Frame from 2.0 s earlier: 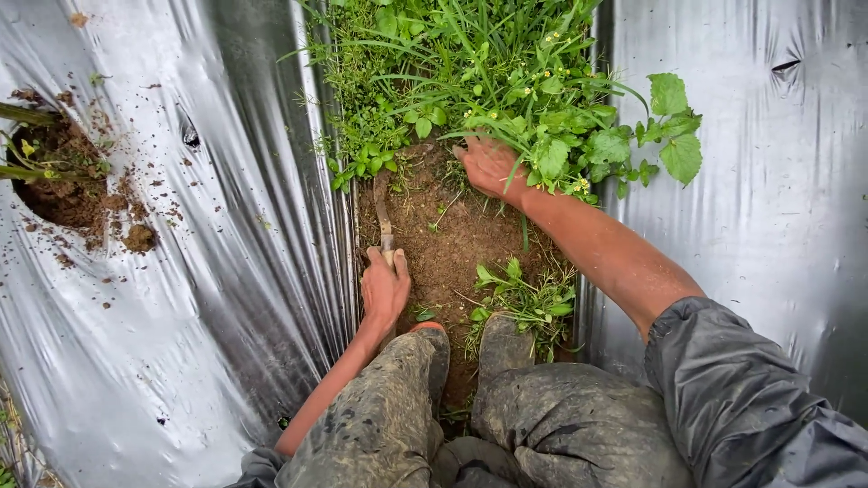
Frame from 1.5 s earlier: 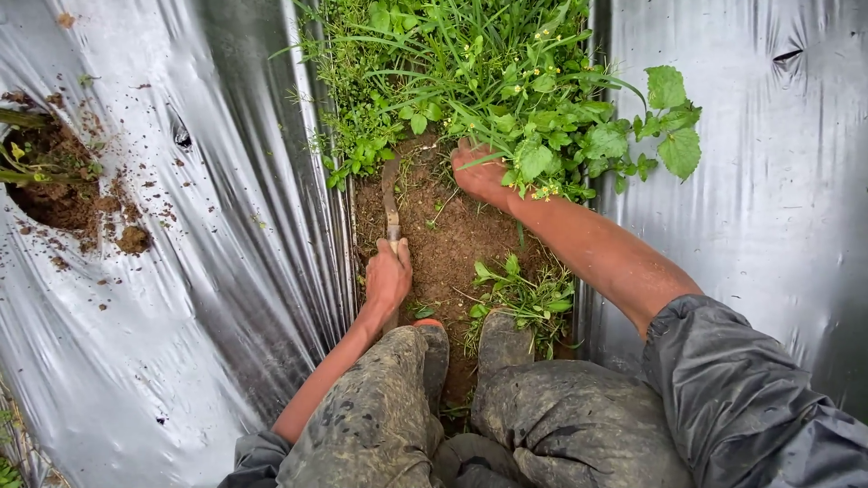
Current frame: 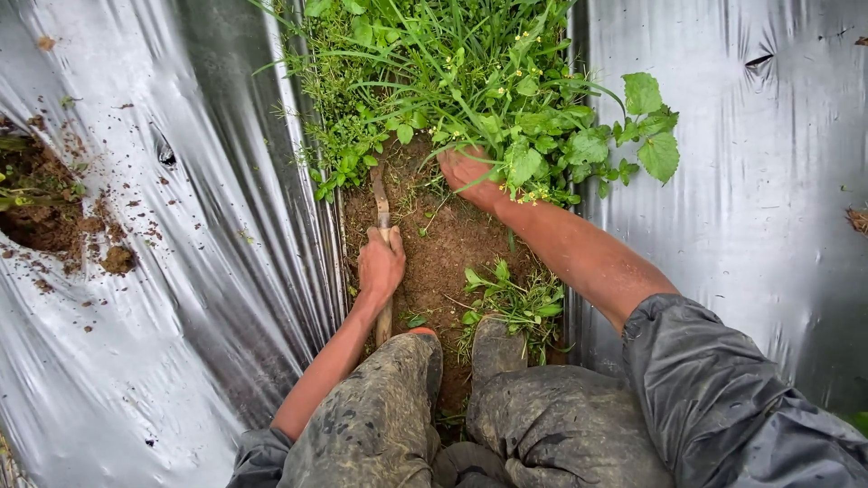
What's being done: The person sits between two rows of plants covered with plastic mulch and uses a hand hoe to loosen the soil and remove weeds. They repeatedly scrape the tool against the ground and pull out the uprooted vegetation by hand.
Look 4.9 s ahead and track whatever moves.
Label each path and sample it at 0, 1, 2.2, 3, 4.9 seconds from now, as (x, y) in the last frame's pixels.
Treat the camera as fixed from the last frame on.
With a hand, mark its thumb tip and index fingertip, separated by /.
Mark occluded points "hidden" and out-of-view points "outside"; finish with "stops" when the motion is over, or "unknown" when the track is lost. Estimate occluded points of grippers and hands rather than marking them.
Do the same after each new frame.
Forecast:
curved hand hoe with wooden handle: (382, 210) (373, 238) (382, 238) (401, 262) (390, 245)
left hand: (398, 236)/(395, 246) (385, 263)/(383, 272) (401, 266)/(400, 277) (405, 285)/(401, 293) (403, 276)/(394, 279)
right hand: (473, 153)/(458, 141) (473, 204)/(467, 199) (479, 238)/(484, 232) (476, 258)/(486, 257) (483, 160)/(483, 146)

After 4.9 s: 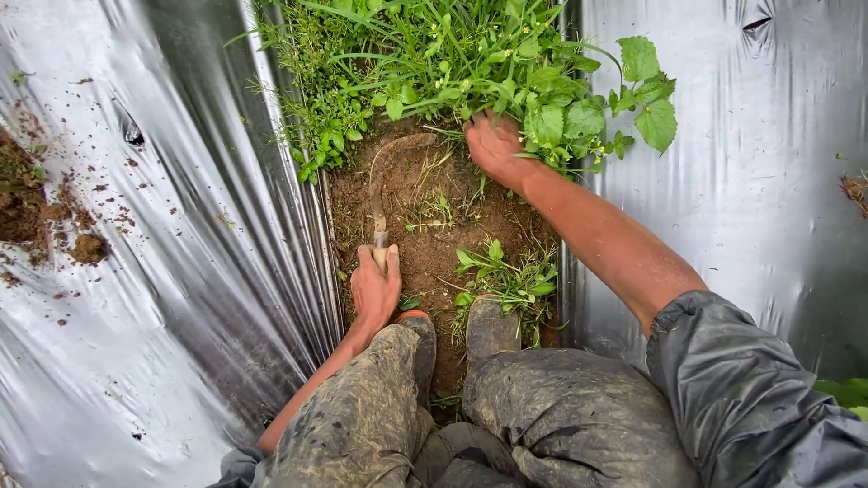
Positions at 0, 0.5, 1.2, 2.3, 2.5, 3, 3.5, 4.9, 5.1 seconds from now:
curved hand hoe with wooden handle: (380, 222) (401, 225) (417, 201) (382, 201) (388, 222) (409, 186) (424, 208) (448, 216) (423, 192)
bunch of grassy weeds: hidden hidden hidden (542, 201) (542, 201) (551, 177) (550, 193) (511, 240) (514, 249)
left hand: (394, 253)/(385, 257) (409, 253)/(413, 264) (422, 235)/(414, 238) (395, 234)/(390, 243) (400, 249)/(395, 258) (415, 217)/(408, 223) (423, 230)/(414, 237) (442, 242)/(433, 247) (431, 226)/(422, 235)
right hand: (472, 131)/(472, 117) (511, 127)/(495, 121) (514, 150)/(503, 159) (462, 235)/(463, 224) (470, 221)/(471, 212) (495, 183)/(482, 170) (486, 201)/(497, 207) (501, 255)/(509, 262) (480, 247)/(487, 255)

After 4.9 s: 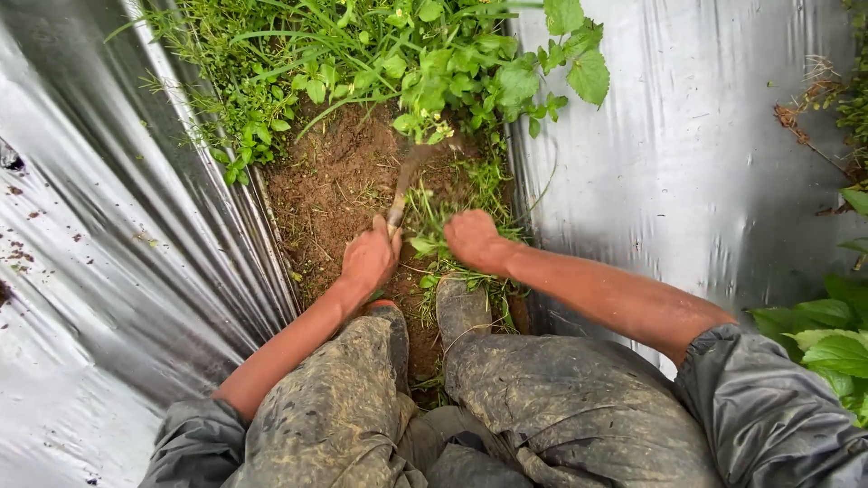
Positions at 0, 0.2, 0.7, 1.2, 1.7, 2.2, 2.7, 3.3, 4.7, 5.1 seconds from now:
curved hand hoe with wooden handle: (399, 202) (369, 180) (364, 181) (399, 207) (362, 177) (412, 213) (390, 216) (371, 198) (388, 207) (351, 188)
bunch of grassy weeds: (468, 217) (472, 226) (465, 183) (471, 191) (468, 198) (476, 204) (499, 244) stops
left hand: (396, 229)/(389, 236) (382, 215)/(375, 225) (380, 217)/(376, 228) (391, 238)/(382, 246) (385, 216)/(381, 226) (404, 243)/(396, 249) (387, 250)/(372, 254) (375, 225)/(368, 233) (388, 238)/(375, 246) (361, 219)/(351, 227)
right hand: (459, 234)/(469, 240) (436, 229)/(446, 235) (478, 177)/(487, 179) (481, 190)/(488, 196) (484, 202)/(492, 206) (480, 215)/(491, 220) (469, 246)/(468, 229) stops

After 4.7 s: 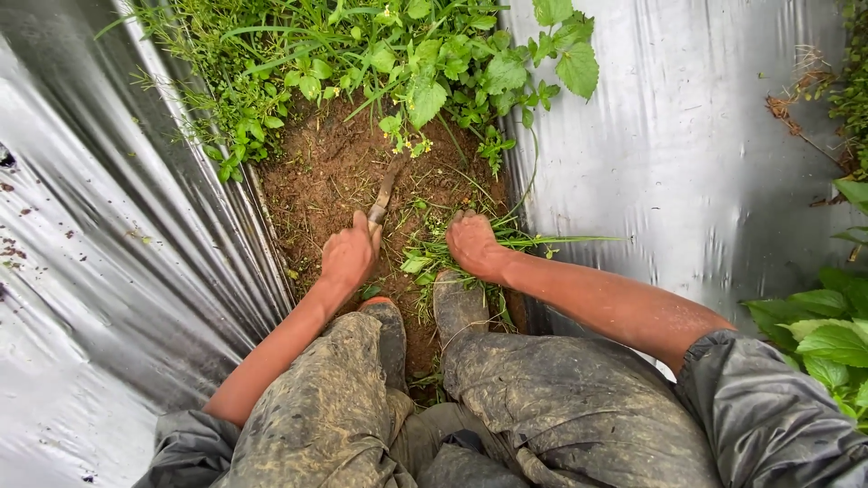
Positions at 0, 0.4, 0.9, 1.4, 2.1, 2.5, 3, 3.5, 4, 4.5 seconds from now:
curved hand hoe with wooden handle: (381, 202) (344, 184) (359, 193) (354, 180) (372, 216) (317, 212) (348, 246) (305, 221) (345, 241) (307, 236)
left hand: (382, 234)/(369, 241) (354, 214)/(345, 223) (379, 222)/(366, 233) (364, 214)/(352, 223) (375, 243)/(366, 251) (335, 243)/(329, 254) (356, 271)/(341, 280) (338, 252)/(327, 265) (352, 268)/(338, 278) (337, 264)/(325, 273)
right hand: (463, 239)/(464, 222) (467, 240)/(466, 222) (461, 235)/(465, 217) (471, 244)/(463, 222) (468, 238)/(466, 220) (468, 234)/(458, 212) (446, 271)/(411, 220) (470, 242)/(433, 222) (466, 244)/(435, 222) (460, 241)/(437, 225)

